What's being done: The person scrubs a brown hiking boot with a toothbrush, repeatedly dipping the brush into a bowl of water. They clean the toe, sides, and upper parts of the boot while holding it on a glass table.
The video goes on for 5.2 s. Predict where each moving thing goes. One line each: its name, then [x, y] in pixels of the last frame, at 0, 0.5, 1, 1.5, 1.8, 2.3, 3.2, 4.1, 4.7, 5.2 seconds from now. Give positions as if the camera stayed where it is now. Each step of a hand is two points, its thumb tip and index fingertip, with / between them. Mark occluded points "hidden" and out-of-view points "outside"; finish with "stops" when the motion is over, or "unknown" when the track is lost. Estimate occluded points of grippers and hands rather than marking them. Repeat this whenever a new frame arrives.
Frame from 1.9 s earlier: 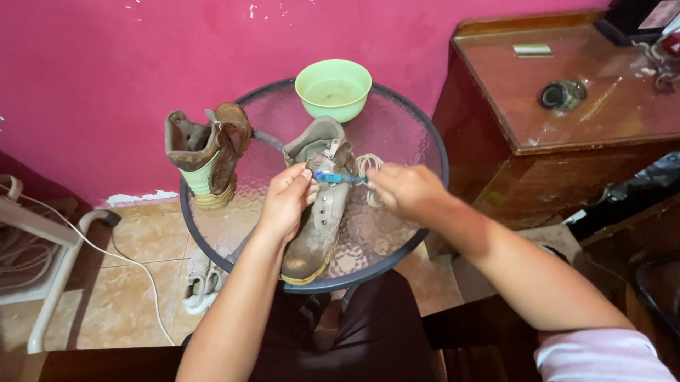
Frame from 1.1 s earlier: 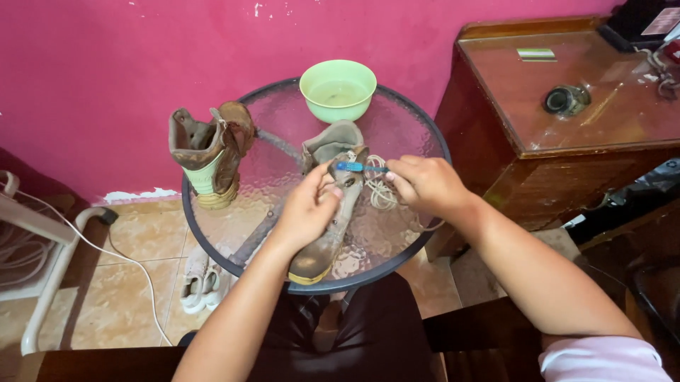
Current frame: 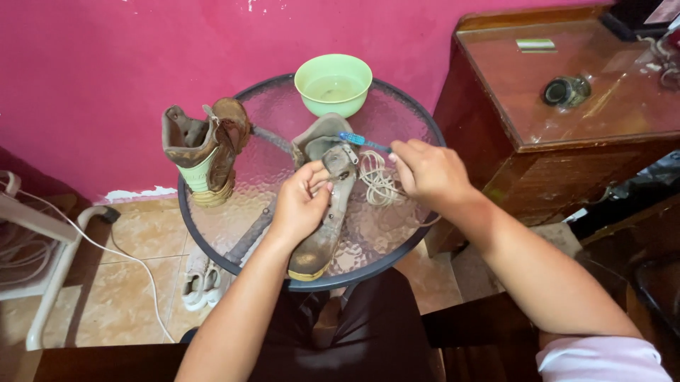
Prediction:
brown hiking boot with side zipper: [324, 199] [309, 197] [310, 202] [311, 200] [307, 202] [294, 189] [296, 196] [301, 198] [309, 206] [303, 201]
blue toothbrush: [373, 145] [355, 163] [351, 181] [381, 141] [388, 138] [376, 73] [375, 92] [336, 189] [362, 158] [362, 164]
left hand: [330, 185]/[329, 159] [302, 183]/[298, 155] [310, 190]/[312, 161] [328, 222]/[326, 161] [343, 202]/[341, 183] [325, 203]/[321, 185] [342, 204]/[342, 176] [301, 146]/[306, 149] [310, 160]/[314, 166] [298, 153]/[305, 154]
right hand: [395, 162]/[391, 153] [375, 177]/[368, 166] [374, 187]/[369, 175] [397, 154]/[393, 145] [402, 154]/[404, 145] [390, 80]/[390, 73] [389, 97]/[384, 108] [356, 201]/[349, 192] [378, 175]/[369, 161] [375, 187]/[369, 173]

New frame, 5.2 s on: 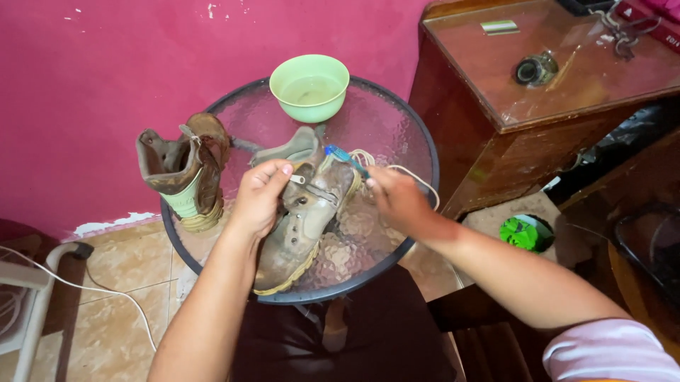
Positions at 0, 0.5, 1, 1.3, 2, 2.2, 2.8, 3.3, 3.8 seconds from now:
blue toothbrush: [354, 164] [344, 175] [318, 217] [325, 223] [335, 196] [348, 169] [333, 187] [322, 207] [314, 244]
left hand: [289, 164]/[296, 164] [269, 157]/[277, 159] [285, 160]/[292, 163] [293, 162]/[301, 165] [265, 161]/[274, 164] [271, 164]/[278, 168] [277, 158]/[286, 162] [284, 160]/[295, 167] [270, 161]/[280, 161]
right hand: [370, 187]/[361, 173] [367, 194]/[364, 187] [351, 227]/[335, 210] [354, 229]/[346, 218] [359, 211]/[349, 198] [365, 193]/[359, 178] [357, 214]/[349, 201] [351, 223]/[342, 208] [350, 246]/[334, 235]

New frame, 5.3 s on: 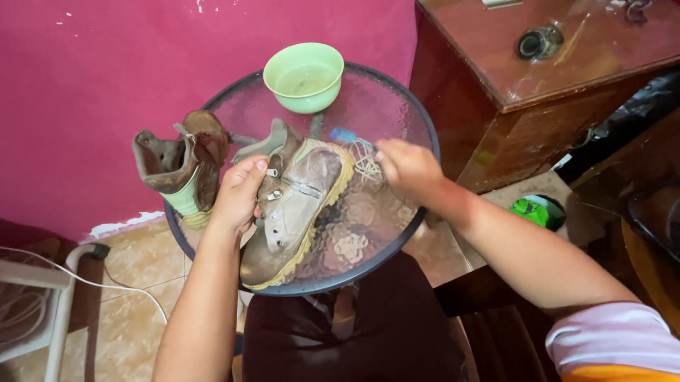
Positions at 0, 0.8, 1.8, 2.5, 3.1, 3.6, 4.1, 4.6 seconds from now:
brown hiking boot with side zipper: [291, 207] [307, 221] [311, 224] [319, 224] [319, 226] [317, 229] [326, 220] [340, 212]
blue toothbrush: [359, 142] [378, 133] [352, 204] [353, 196] [367, 192] [402, 137] [405, 125] [367, 209]
left hand: [261, 163]/[272, 162] [301, 191]/[314, 190] [328, 232]/[324, 212] [333, 225]/[327, 208] [329, 227]/[325, 211] [328, 232]/[327, 213] [355, 207]/[352, 198] [332, 247]/[331, 224]
right hand: [379, 159]/[374, 145] [395, 151]/[385, 147] [385, 207]/[371, 200] [387, 197]/[376, 192] [403, 192]/[392, 185] [419, 145]/[404, 140] [420, 136]/[408, 130] [390, 206]/[378, 202]

